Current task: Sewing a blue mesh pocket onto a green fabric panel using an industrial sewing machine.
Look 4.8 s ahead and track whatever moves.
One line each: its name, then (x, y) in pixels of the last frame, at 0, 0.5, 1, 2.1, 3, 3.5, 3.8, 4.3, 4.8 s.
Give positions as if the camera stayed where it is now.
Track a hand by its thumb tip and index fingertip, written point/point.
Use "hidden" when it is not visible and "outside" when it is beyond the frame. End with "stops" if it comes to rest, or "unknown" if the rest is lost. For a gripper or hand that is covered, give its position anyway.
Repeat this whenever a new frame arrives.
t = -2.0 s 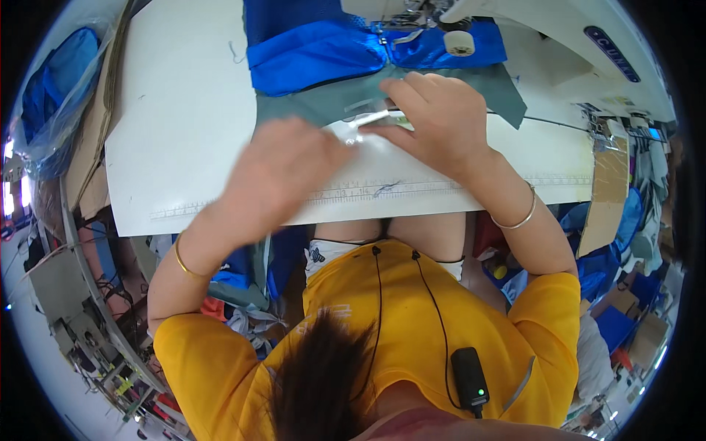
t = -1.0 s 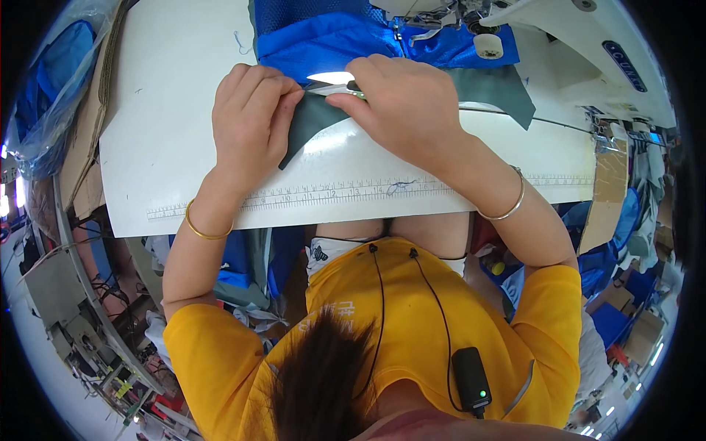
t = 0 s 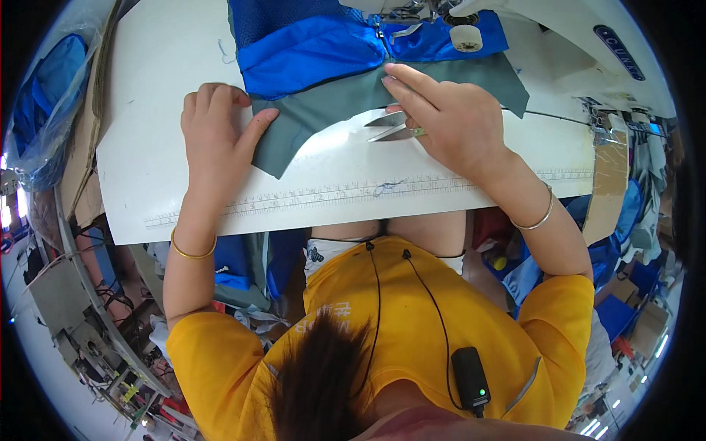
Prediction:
metal thread snips: (402, 128) (404, 125) (373, 112) (367, 115) (366, 115) (370, 112) (372, 111) (363, 111) (368, 120)
left hand: (266, 110)/(242, 105) (279, 114)/(265, 102) (286, 99)/(278, 92) (278, 110)/(288, 92) (267, 86)/(275, 82) (277, 105)/(279, 97) (277, 103)/(275, 92) (274, 102)/(276, 93) (267, 104)/(287, 89)
right hand: (398, 114)/(392, 91) (411, 104)/(392, 79) (383, 81)/(370, 69) (379, 86)/(383, 87) (377, 88)/(381, 89) (379, 86)/(383, 87) (384, 83)/(384, 86) (372, 85)/(365, 78) (374, 95)/(381, 95)

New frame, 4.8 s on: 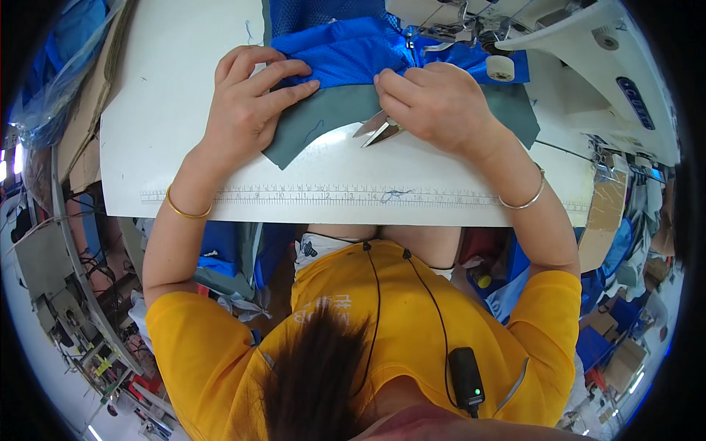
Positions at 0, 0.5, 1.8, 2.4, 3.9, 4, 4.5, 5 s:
green fabric panel with blue mesh pocket: (386, 64) (397, 62) (400, 69) (402, 68) stops
metal thread snips: (384, 126) (384, 128) (428, 84) (422, 79) (408, 91) (419, 85) (408, 148) (435, 106)
left hand: (286, 94)/(310, 82) (352, 82)/(369, 73) (372, 83)/(379, 74) (374, 83)/(389, 72) (378, 81)/(390, 73) (379, 76)/(387, 70) (380, 83)/(392, 75) (379, 82)/(389, 79)
right hand: (393, 102)/(400, 103) (395, 101)/(393, 100) (420, 93)/(446, 96) (419, 84)/(441, 94) (409, 99)/(430, 104) (422, 98)/(440, 95) (414, 130)/(396, 102) (448, 88)/(433, 69)

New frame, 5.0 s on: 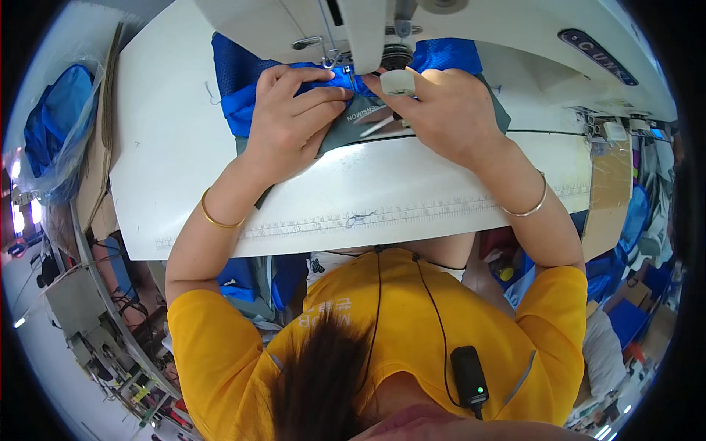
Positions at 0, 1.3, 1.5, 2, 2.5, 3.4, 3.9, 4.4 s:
green fabric panel with blue mesh pocket: (354, 94) (358, 85) (357, 85) (356, 89) (347, 89) (339, 88) (341, 91) (348, 90)
metal thread snips: (390, 121) (380, 112) (376, 113) (377, 127) (377, 141) (353, 130) (361, 140) (368, 147)
left hand: (331, 112)/(339, 107) (331, 98)/(338, 93) (327, 97)/(335, 93) (331, 103)/(340, 90) (271, 144)/(264, 127) (272, 166)/(264, 137) (277, 168)/(261, 139) (316, 127)/(330, 100)
right hand: (401, 99)/(380, 85) (398, 99)/(389, 89) (397, 104)/(381, 93) (380, 105)/(365, 95) (386, 119)/(363, 104) (367, 98)/(350, 84) (369, 102)/(357, 93) (389, 114)/(356, 89)

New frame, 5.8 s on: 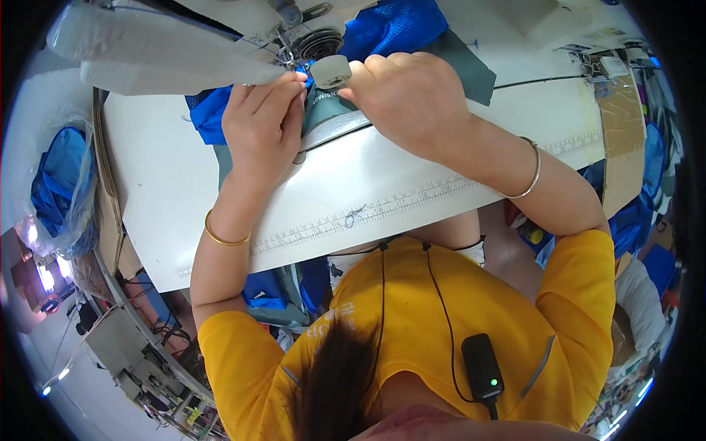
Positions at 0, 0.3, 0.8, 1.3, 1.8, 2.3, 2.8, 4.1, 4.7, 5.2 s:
green fabric panel with blue mesh pocket: (316, 93) (315, 92) (317, 93) (321, 84) stops
metal thread snips: (345, 85) (344, 85) (343, 86) (354, 140) (359, 145) (361, 143) (365, 143) (413, 42) stops
left hand: (302, 93)/(305, 83) (302, 94)/(305, 84) (303, 92)/(308, 86) (299, 110)/(306, 93) (314, 107)/(315, 95) (310, 103)/(312, 91) stops
right hand: (363, 90)/(372, 97) (357, 87)/(369, 95) (353, 86)/(365, 91) (369, 117)/(337, 104) (369, 118)/(342, 110) (366, 118)/(345, 109) (370, 118)/(343, 109) (411, 9)/outside (408, 9)/outside (405, 18)/(382, 1)

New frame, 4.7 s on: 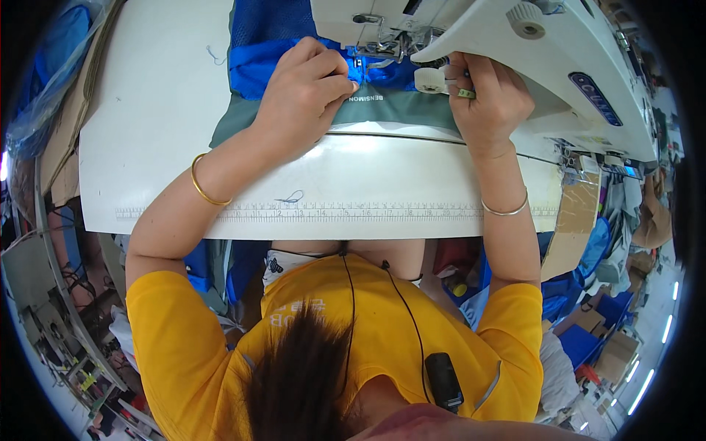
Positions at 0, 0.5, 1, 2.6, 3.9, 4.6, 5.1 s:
metal thread snips: (456, 87) (454, 88) (381, 149) (381, 89) (373, 85) (382, 82) (392, 119)
left hand: (345, 91)/(349, 87) (343, 94)/(347, 90) (339, 94)/(347, 87) (334, 83)/(343, 76) (338, 102)/(347, 85) (348, 100)/(352, 81) (348, 99)/(352, 76)
right hand: (462, 62)/(457, 47) (454, 68)/(452, 48) (381, 124)/(367, 108) (383, 98)/(404, 99) (378, 98)/(395, 100) (382, 93)/(402, 97) (386, 112)/(393, 91)

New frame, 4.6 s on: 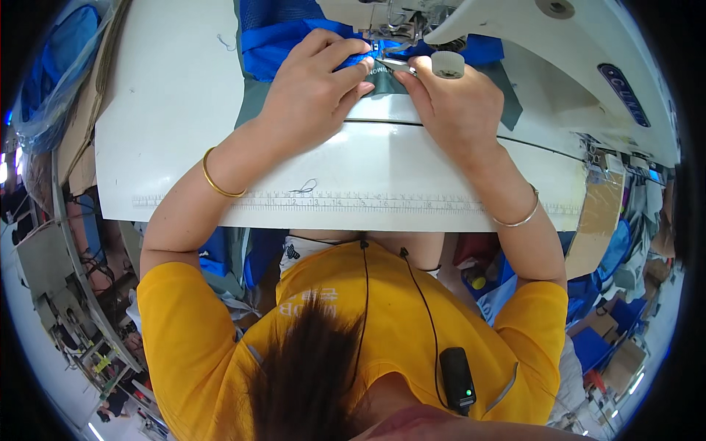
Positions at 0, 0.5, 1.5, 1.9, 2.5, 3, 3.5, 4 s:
green fabric panel with blue mesh pocket: (373, 63) (375, 60) (366, 57) (346, 69) (340, 84) (337, 89) stops
metal thread snips: (400, 67) (412, 106) (424, 89) (415, 92) (393, 73) (397, 77) (395, 76) (407, 86)
left hand: (366, 86)/(369, 66) (366, 85)/(368, 61) (335, 45)/(333, 37) (342, 54)/(332, 33) (331, 76)/(352, 64) (331, 79)/(357, 62) (325, 78)/(350, 63) (336, 83)/(362, 65)
right hand: (401, 79)/(422, 84) (406, 98)/(412, 77) (435, 82)/(425, 61) (429, 89)/(436, 79) (399, 79)/(419, 76) (401, 76)/(412, 77) (400, 77)/(411, 76) (401, 92)/(417, 85)

